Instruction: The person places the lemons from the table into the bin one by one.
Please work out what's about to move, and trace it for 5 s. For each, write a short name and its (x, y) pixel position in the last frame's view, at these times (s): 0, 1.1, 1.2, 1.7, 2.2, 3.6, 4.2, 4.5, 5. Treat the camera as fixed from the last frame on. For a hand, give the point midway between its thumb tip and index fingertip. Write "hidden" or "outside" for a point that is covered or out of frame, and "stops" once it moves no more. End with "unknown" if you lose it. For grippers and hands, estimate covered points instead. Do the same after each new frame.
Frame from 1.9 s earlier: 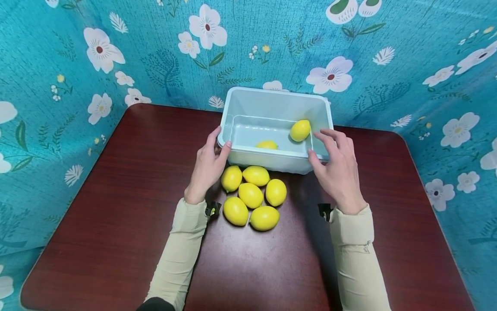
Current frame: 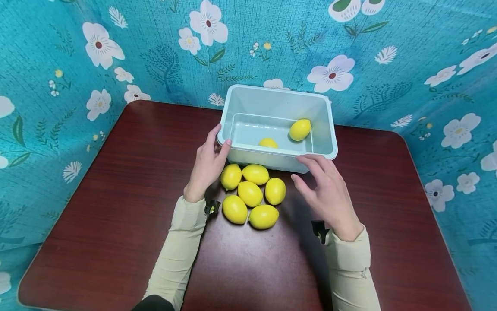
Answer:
yellow lemon: (275, 191) (275, 191) (275, 191) (274, 191) (277, 190) (293, 187) stops
right hand: (300, 169) (276, 183) (276, 184) (272, 185) (276, 184) (290, 190) stops

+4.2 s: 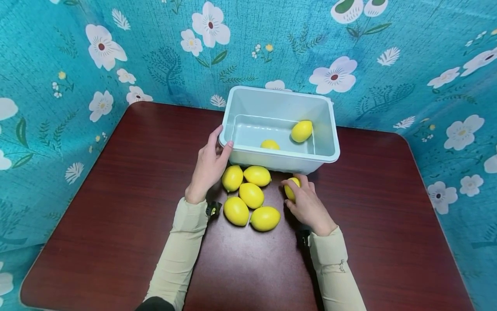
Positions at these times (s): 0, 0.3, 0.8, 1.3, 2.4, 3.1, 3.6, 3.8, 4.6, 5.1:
right hand: (289, 193) (289, 193) (290, 192) (290, 191) (292, 187) (294, 185) (296, 184) (296, 184) (295, 183) (296, 180)

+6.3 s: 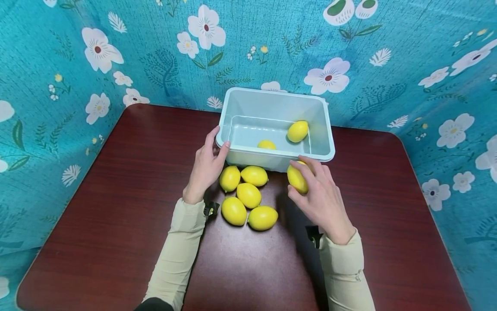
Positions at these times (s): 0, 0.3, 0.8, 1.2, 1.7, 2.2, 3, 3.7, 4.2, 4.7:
yellow lemon: (299, 176) (300, 175) (301, 171) (302, 170) (305, 164) (307, 159) (312, 149) (313, 146) (313, 144) (312, 140)
right hand: (295, 176) (296, 175) (297, 171) (298, 168) (300, 163) (302, 158) (310, 149) (310, 146) (311, 143) (310, 140)

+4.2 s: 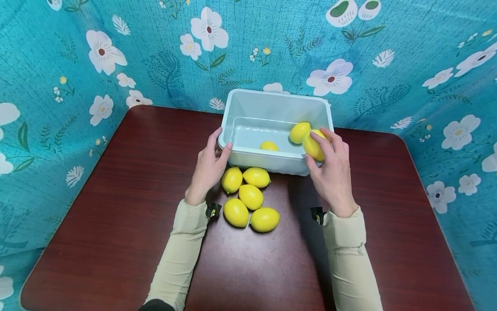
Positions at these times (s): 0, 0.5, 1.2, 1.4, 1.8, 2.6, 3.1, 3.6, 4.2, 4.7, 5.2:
yellow lemon: (316, 145) (314, 142) (311, 141) (310, 141) (297, 150) stops
right hand: (314, 145) (312, 142) (310, 141) (310, 141) (311, 144) (310, 151) (309, 158) (299, 167) (286, 184) (266, 202) (260, 213)

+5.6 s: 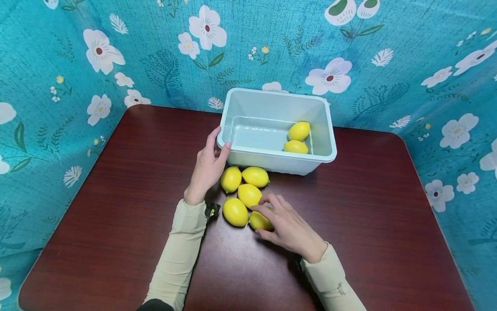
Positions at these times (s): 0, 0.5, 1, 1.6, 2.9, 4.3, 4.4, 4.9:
yellow lemon: (264, 219) (264, 219) (264, 219) (267, 220) (281, 211) stops
right hand: (258, 220) (258, 225) (260, 227) (266, 225) (280, 212) (276, 213) stops

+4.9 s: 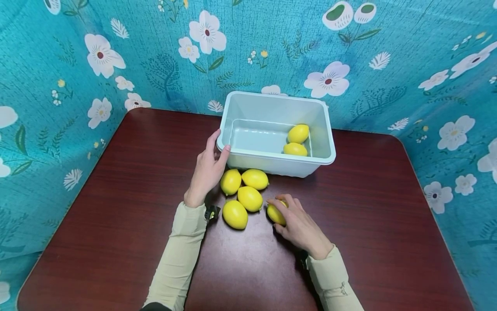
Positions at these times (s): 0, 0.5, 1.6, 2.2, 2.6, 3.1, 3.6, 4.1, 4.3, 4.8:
yellow lemon: (280, 212) (280, 211) (282, 207) (282, 205) (282, 204) (283, 203) (284, 201) (285, 198) (285, 197) (285, 194)
right hand: (276, 213) (276, 211) (279, 207) (279, 205) (279, 204) (279, 202) (280, 201) (280, 199) stops

